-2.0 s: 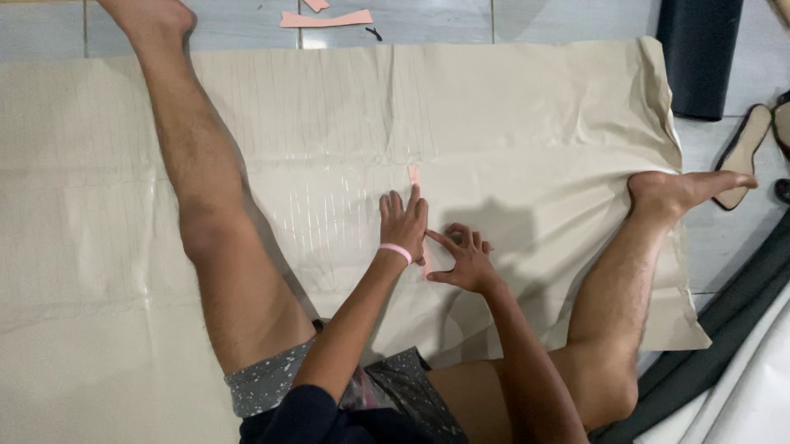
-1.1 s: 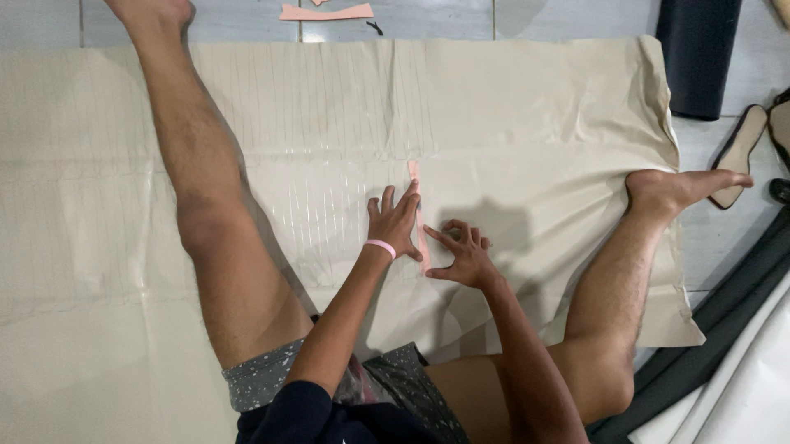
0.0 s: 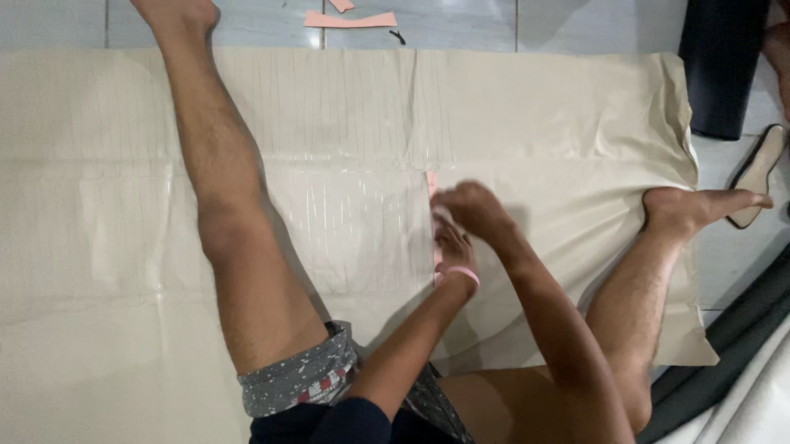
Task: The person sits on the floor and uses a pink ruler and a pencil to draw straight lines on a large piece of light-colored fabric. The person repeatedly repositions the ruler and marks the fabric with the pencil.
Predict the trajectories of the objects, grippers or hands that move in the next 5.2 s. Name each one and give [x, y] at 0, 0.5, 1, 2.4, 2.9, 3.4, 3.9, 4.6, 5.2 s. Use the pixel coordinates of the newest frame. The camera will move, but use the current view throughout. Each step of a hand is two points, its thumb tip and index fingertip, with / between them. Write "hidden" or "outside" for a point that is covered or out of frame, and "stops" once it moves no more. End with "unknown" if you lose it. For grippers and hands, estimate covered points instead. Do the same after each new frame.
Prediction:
long straight pink ruler strip: [434, 228] [441, 236] [441, 234] [457, 233] [456, 235] [454, 234] [452, 228] [450, 222] [458, 227]
small thin pencil: [436, 206] [452, 184] [452, 293] [495, 245] [493, 247] [492, 246] [491, 241] [451, 269] [459, 174]
left hand: [443, 257]/[449, 227] [437, 277]/[437, 222] [439, 279]/[435, 220] [454, 273]/[448, 207] [455, 276]/[450, 206] [453, 277]/[446, 204] [450, 261]/[448, 214] [466, 257]/[463, 240] [471, 243]/[467, 226]
right hand: [443, 203]/[437, 207] [466, 199]/[454, 189] [466, 300]/[457, 302] [463, 289]/[464, 244] [462, 289]/[463, 244] [461, 288]/[461, 244] [463, 272]/[469, 233] [463, 265]/[457, 271] [473, 170]/[459, 172]

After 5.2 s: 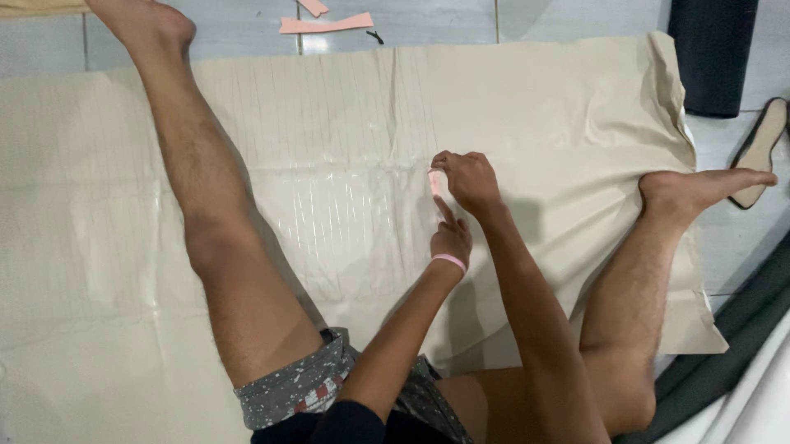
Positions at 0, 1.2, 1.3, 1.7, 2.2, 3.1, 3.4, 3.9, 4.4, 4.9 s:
long straight pink ruler strip: [442, 222] [441, 227] [441, 226] [441, 246] [447, 226] [416, 249] [429, 182] [429, 109] [446, 56] [444, 54]
small thin pencil: [436, 168] [464, 249] [458, 223] [468, 220] [531, 311] hidden hidden hidden hidden hidden
black roll of material: [712, 39] [712, 39] [712, 39] [712, 39] [712, 39] [712, 39] [712, 39] [712, 39] [712, 39] outside
left hand: [456, 237]/[451, 220] [444, 271]/[430, 216] [443, 272]/[428, 223] [442, 294]/[446, 234] [426, 239]/[455, 204] [437, 335]/[421, 293] [447, 252]/[441, 216] [444, 182]/[443, 159] [568, 160]/[583, 126] [653, 91]/[657, 66]
right hand: [450, 163]/[436, 166] [484, 255]/[472, 246] [475, 234]/[465, 226] [488, 227]/[475, 221] [551, 313]/[535, 303] [572, 399]/[560, 361] [610, 321]/[584, 303] [517, 237]/[539, 223] [679, 152]/[693, 143] [738, 1]/outside

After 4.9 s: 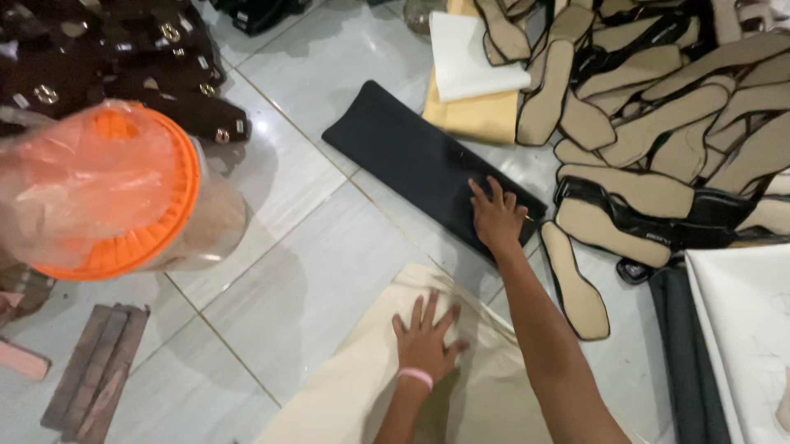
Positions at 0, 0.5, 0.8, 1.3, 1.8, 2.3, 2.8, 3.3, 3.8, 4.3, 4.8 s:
black roll of material: [432, 170] [456, 202] stops
left hand: [465, 345]/[454, 308] outside outside outside outside outside outside outside outside outside outside
right hand: [473, 200]/[471, 180] [414, 279]/[412, 256] outside/[358, 427] outside outside outside outside outside outside outside outside

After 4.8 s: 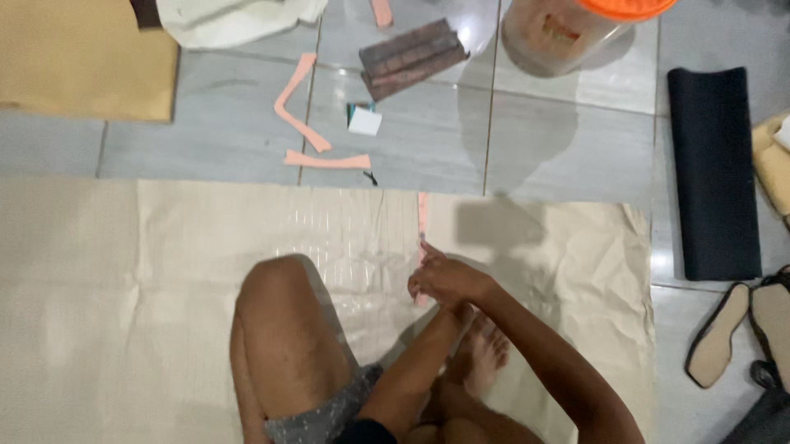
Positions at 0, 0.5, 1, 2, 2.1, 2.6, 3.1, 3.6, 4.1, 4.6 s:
long straight pink ruler strip: [422, 244] [431, 257] [426, 263] [428, 259] [427, 259] [428, 258] [428, 263] [408, 263] [416, 260] [419, 247]
small thin pencil: [415, 296] [432, 208] [433, 300] [439, 250] [438, 272] [439, 251] [463, 252] [518, 315] [505, 306] [500, 303]
left hand: [453, 291]/[441, 264] [441, 278]/[441, 262] [422, 308]/[424, 250] [422, 305]/[425, 246] [422, 305]/[426, 248] [422, 305]/[424, 243] [424, 312]/[429, 243] [430, 284]/[417, 267] [442, 278]/[433, 260] [433, 250]/[429, 244]
right hand: [424, 292]/[415, 293] [450, 210]/[436, 203] [445, 310]/[434, 298] [450, 263]/[444, 259] [448, 287]/[438, 279] [455, 259]/[446, 256] [479, 258]/[469, 251] [522, 315]/[517, 311] [507, 311]/[501, 306] [504, 311]/[499, 304]

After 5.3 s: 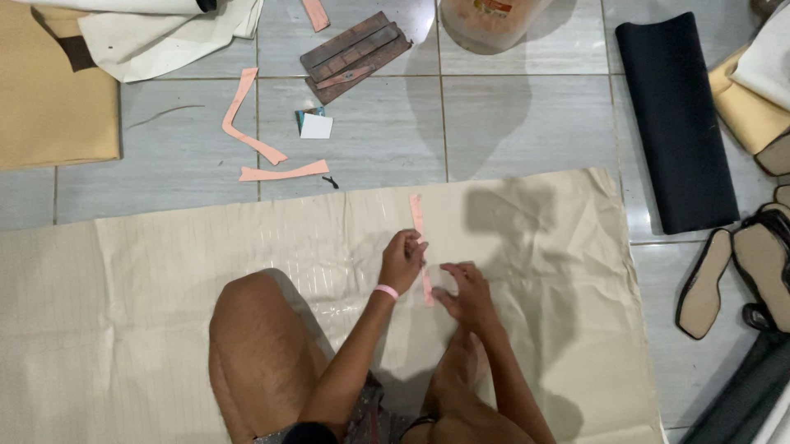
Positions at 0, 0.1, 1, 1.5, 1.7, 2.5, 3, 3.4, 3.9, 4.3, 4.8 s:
long straight pink ruler strip: [422, 249] [421, 251] [411, 245] stops
small thin pencil: [447, 269] [450, 272] [448, 271] [446, 270] [447, 269] [408, 287] [401, 197] [415, 196] [421, 302] [425, 282] [421, 255]
left hand: [422, 247]/[416, 238] [413, 244]/[405, 234] [415, 291]/[404, 224] [415, 289]/[404, 222] [411, 289]/[402, 228] [430, 288]/[435, 263] [429, 256]/[427, 243] [411, 291]/[406, 235] stops
right hand: [435, 294]/[441, 268] [429, 306]/[432, 268] [423, 307]/[421, 270] [421, 305]/[420, 269] [421, 305]/[420, 269] [411, 286]/[405, 284] [415, 194]/[398, 194] [428, 210]/[418, 203] [439, 306]/[428, 306] [439, 285]/[425, 281] [434, 258]/[427, 253]

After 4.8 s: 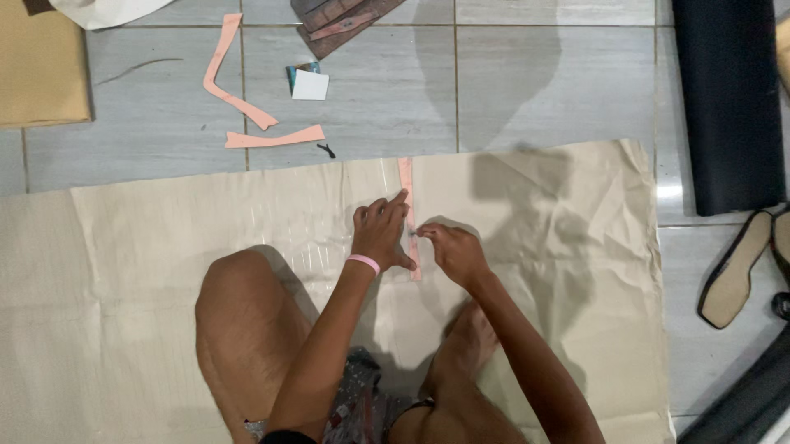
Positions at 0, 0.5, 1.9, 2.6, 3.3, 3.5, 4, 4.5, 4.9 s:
long straight pink ruler strip: [410, 220] [429, 217] [419, 214] [417, 212] [414, 213] [418, 217] stops
small thin pencil: [420, 233] [466, 235] [460, 224] [411, 258] [403, 235] [405, 162] [429, 229] [445, 274] [431, 233]
left hand: [411, 272]/[404, 213] [427, 263]/[420, 196] [423, 248]/[419, 210] [435, 248]/[430, 228] [438, 248]/[436, 230] [436, 234]/[432, 217] [420, 274]/[415, 207] stops
right hand: [434, 237]/[426, 231] [438, 277]/[437, 233] [435, 257]/[437, 222] [426, 260]/[417, 256] [415, 239]/[406, 237] [419, 163]/[404, 164] [440, 246]/[429, 233] [454, 284]/[445, 279] [447, 244]/[438, 239]

